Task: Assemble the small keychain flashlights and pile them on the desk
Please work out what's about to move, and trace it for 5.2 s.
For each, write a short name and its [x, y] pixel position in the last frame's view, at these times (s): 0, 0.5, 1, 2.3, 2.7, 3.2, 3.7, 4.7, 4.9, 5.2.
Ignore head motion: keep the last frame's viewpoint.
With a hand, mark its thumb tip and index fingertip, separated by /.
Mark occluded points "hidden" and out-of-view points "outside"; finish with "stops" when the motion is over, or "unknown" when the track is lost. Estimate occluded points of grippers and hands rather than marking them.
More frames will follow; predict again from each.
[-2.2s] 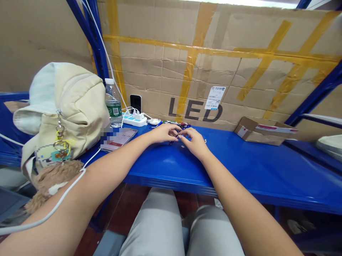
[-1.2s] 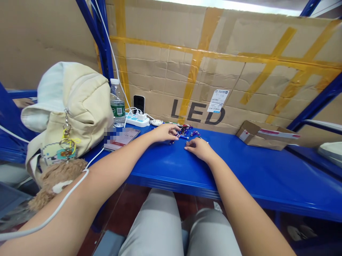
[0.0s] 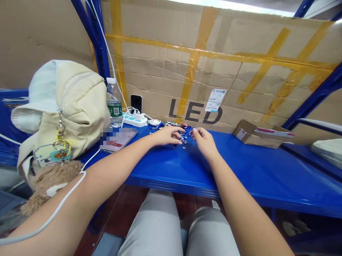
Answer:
left hand: [181, 144]/[186, 133] [179, 141]/[180, 137] [180, 143]/[184, 135] [186, 140]/[188, 140] [184, 139]/[187, 137] [186, 137]/[186, 134] [187, 138]/[189, 135] [186, 139]/[188, 137] [184, 138]/[185, 136] [184, 137]/[184, 135]
right hand: [193, 129]/[191, 134] [199, 145]/[199, 143] [188, 137]/[187, 137] [188, 135]/[188, 142] [187, 135]/[188, 144] [188, 137]/[188, 141] [189, 133]/[189, 143] [189, 136]/[190, 144] [188, 138]/[188, 144] [183, 151]/[185, 150]

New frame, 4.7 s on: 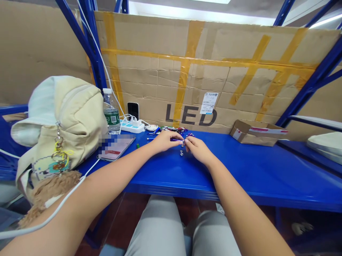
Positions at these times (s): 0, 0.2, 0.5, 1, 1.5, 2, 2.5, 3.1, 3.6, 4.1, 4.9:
right hand: [184, 140]/[186, 147] [184, 141]/[185, 147] [180, 155]/[182, 153] [183, 141]/[184, 143] [185, 140]/[187, 146] [184, 139]/[186, 144] [184, 139]/[185, 146] [183, 144]/[182, 149] [183, 140]/[184, 148] [183, 142]/[184, 147] [183, 143]/[183, 146]

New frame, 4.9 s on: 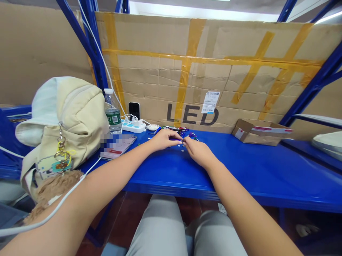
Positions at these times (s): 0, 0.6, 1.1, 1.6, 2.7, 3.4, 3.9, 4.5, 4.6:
purple flashlight end cap: hidden hidden hidden [200, 149] [184, 143] [184, 143] [184, 144] [183, 140] [181, 137]
left hand: [181, 143]/[183, 141] [182, 143]/[183, 140] [183, 144]/[184, 141] [178, 135]/[181, 133] [186, 142]/[180, 147] [185, 140]/[182, 142] [186, 139]/[183, 146] [184, 135]/[181, 142] [182, 132]/[179, 139]
right hand: [185, 143]/[184, 146] [186, 143]/[185, 143] [185, 144]/[184, 145] [201, 149]/[207, 152] [184, 146]/[185, 145] [187, 143]/[189, 144] stops

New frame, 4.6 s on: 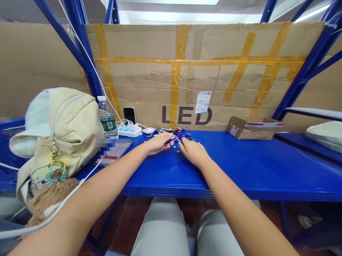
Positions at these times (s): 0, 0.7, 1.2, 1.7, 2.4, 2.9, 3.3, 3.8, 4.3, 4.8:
green mini flashlight body: [133, 149] [133, 149] [133, 149] [134, 152] [150, 150] [166, 145] stops
left hand: [175, 134]/[173, 140] [156, 127]/[158, 126] [153, 143]/[156, 141] [143, 140]/[138, 138] [154, 154]/[153, 151] [171, 150]/[173, 146] [171, 152]/[172, 152] [173, 153]/[171, 152] stops
right hand: [180, 144]/[182, 145] [181, 147]/[182, 149] [182, 146]/[179, 145] [184, 148]/[177, 146] [183, 149]/[176, 148] [180, 150]/[177, 149] [178, 147]/[178, 148] [174, 144]/[174, 143] [181, 147]/[182, 147] [181, 147]/[180, 145]

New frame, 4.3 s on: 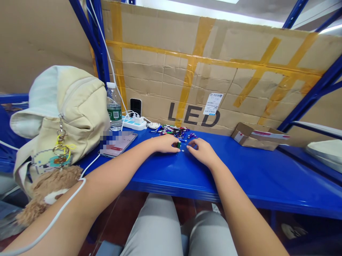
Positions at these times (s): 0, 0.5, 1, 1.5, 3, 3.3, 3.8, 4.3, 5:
green mini flashlight body: [179, 145] [178, 145] [179, 146] [180, 146] [182, 147] [183, 147] [184, 150] stops
left hand: [179, 151]/[176, 150] [178, 151]/[176, 150] [179, 151]/[176, 150] [180, 151]/[176, 151] [175, 146]/[174, 146] [186, 141]/[186, 140] [185, 147]/[186, 145] stops
right hand: [188, 146]/[188, 146] [188, 146]/[187, 145] [185, 142]/[180, 142] [183, 142]/[181, 144] [182, 147]/[183, 146] [184, 146]/[185, 145] [184, 146]/[183, 145] [184, 147]/[182, 146] [183, 148]/[182, 148]

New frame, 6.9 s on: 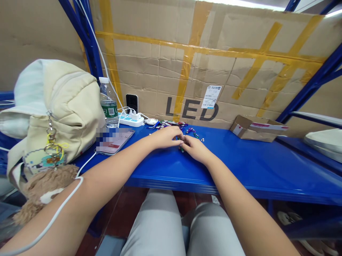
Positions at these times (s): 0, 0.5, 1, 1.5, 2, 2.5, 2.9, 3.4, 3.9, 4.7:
green mini flashlight body: [182, 149] [182, 148] [188, 133] [202, 127] [221, 125] [187, 132] [182, 132] [175, 130] [178, 135] [175, 126]
small silver button battery: hidden hidden [183, 147] [183, 147] [183, 147] [183, 147] [183, 147] [182, 148] [183, 135] hidden
left hand: [182, 143]/[182, 141] [182, 139]/[183, 140] [181, 135]/[185, 135] [175, 134]/[179, 134] [175, 135]/[178, 135] [182, 133]/[184, 135] [180, 135]/[184, 132] [176, 134]/[173, 134] [176, 140]/[174, 139] [175, 132]/[174, 132]
right hand: [180, 143]/[181, 145] [181, 143]/[182, 145] [188, 135]/[187, 135] [201, 128]/[200, 128] [218, 125]/[218, 124] [188, 132]/[187, 129] [185, 137]/[185, 131] [181, 147]/[182, 147] [185, 136]/[184, 136] [220, 122]/[216, 120]

